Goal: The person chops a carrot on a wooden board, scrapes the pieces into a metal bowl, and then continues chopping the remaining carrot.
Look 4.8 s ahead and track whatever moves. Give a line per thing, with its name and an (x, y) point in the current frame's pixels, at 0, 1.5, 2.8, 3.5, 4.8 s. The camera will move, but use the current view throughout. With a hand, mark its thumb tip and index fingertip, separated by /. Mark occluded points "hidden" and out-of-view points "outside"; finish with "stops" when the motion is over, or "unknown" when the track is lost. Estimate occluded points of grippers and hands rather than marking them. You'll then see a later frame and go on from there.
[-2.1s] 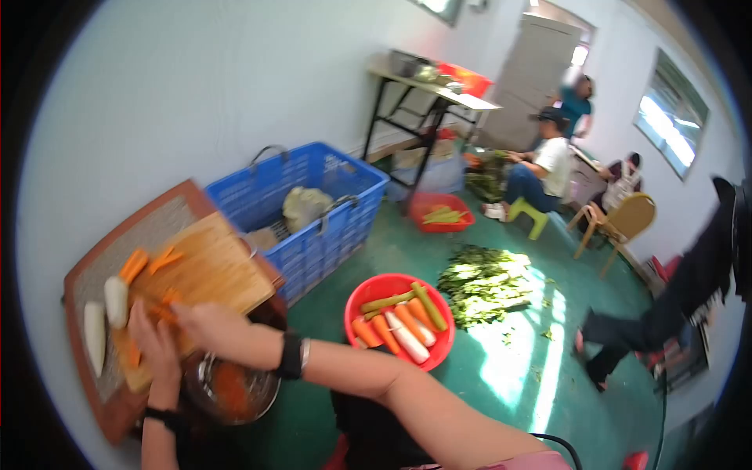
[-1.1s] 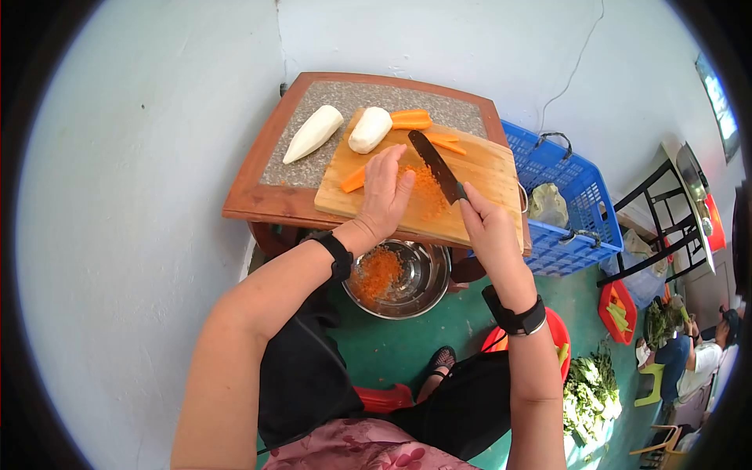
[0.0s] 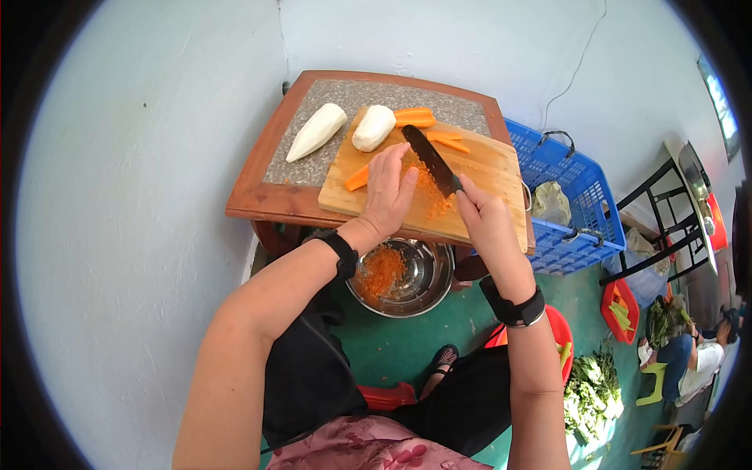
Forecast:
black kitchen knife: (432, 162) (449, 162) (457, 162) (451, 166) (450, 162)
right hand: (461, 194)/(462, 178) (479, 194)/(483, 176) (486, 197)/(488, 180) (481, 198)/(484, 182) (479, 194)/(481, 178)

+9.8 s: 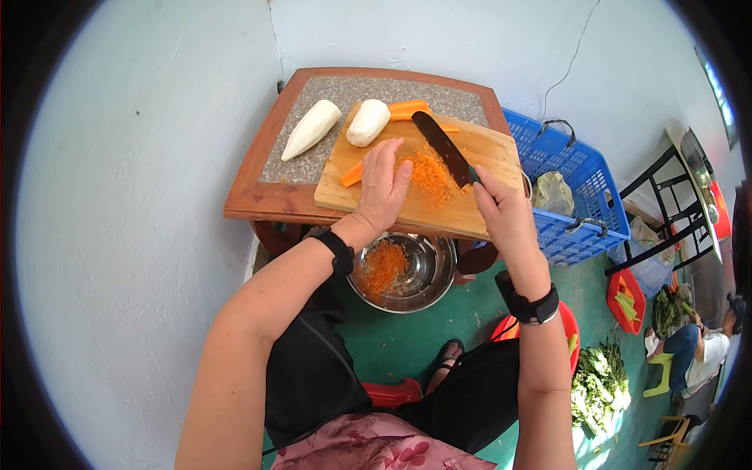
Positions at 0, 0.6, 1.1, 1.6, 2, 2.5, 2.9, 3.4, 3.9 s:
black kitchen knife: (444, 150) (437, 150) (434, 157) (437, 153) (441, 157) (446, 153) (425, 182) (441, 164) (444, 156)
right hand: (477, 188)/(478, 172) (472, 188)/(472, 171) (469, 188)/(467, 172) (470, 189)/(469, 173) (473, 189)/(473, 173) (480, 192)/(481, 174) (466, 218)/(465, 199) (478, 199)/(478, 182) (481, 197)/(481, 181)

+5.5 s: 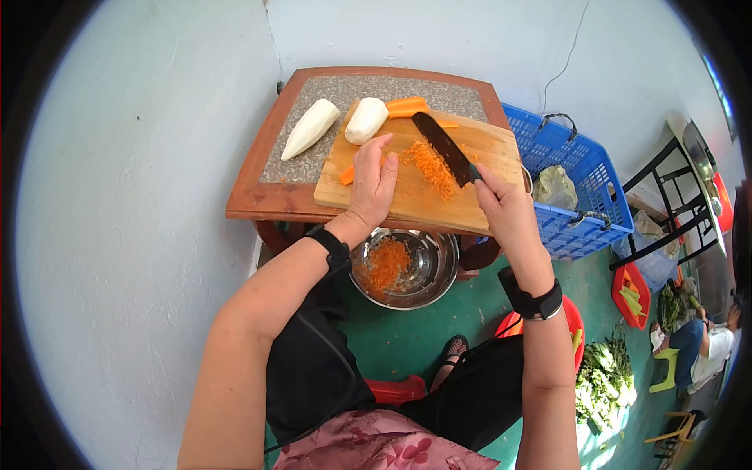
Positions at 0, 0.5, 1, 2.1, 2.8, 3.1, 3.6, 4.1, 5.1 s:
right hand: (480, 184)/(480, 168) (475, 181)/(474, 164) (477, 177)/(475, 162) (476, 173)/(488, 175) (475, 166)/(492, 173) (474, 169)/(490, 175) stops

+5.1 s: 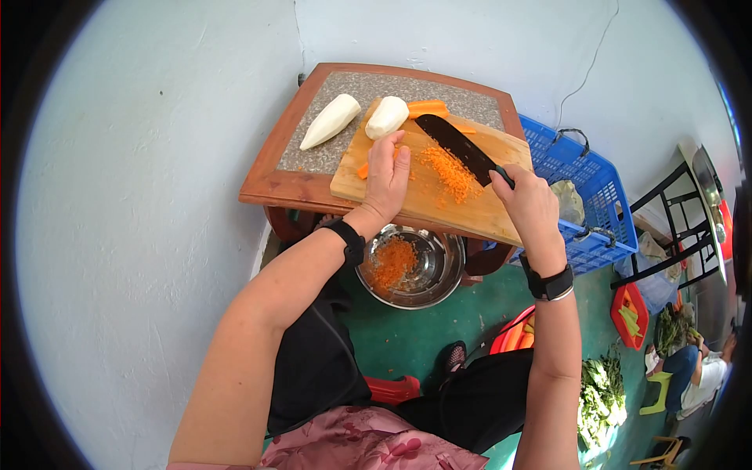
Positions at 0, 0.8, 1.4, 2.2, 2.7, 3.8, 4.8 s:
black kitchen knife: (461, 149) (460, 147) (458, 152) (460, 156) (463, 149) (476, 151) (474, 150)

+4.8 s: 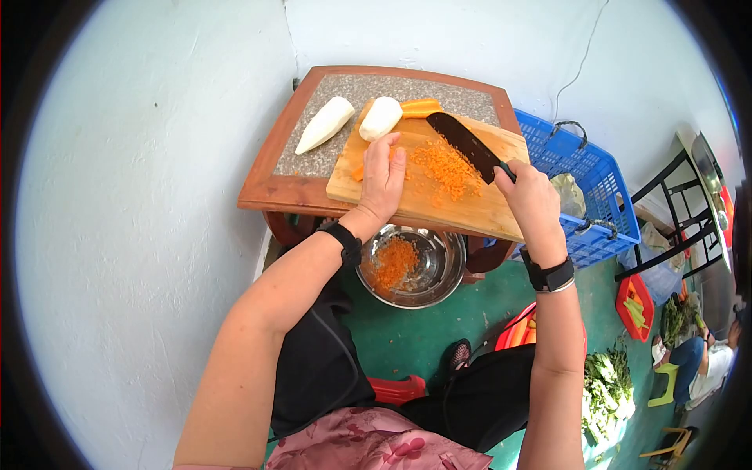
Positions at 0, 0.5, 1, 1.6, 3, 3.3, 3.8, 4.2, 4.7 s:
black kitchen knife: (468, 147) (468, 154) (475, 148) (500, 151) (500, 167) (480, 164) (457, 200) (474, 184) (438, 189)
flat carrot slab: (358, 173) (358, 173) (358, 173) (358, 173) (358, 173) (358, 173) (358, 173) (383, 160) (363, 145)
left hand: (402, 151)/(398, 137) (403, 151)/(398, 137) (404, 151)/(398, 137) (403, 151)/(397, 136) (404, 152)/(398, 137) (404, 152)/(399, 136) (376, 134)/(379, 121) (384, 165)/(374, 134) (363, 152)/(349, 125)
right hand: (498, 172)/(510, 179) (501, 174)/(512, 181) (506, 173)/(517, 180) (529, 173)/(539, 182) (527, 191)/(537, 199) (516, 191)/(527, 201) (508, 217)/(519, 221) (516, 205)/(526, 209) (481, 207)/(494, 213)

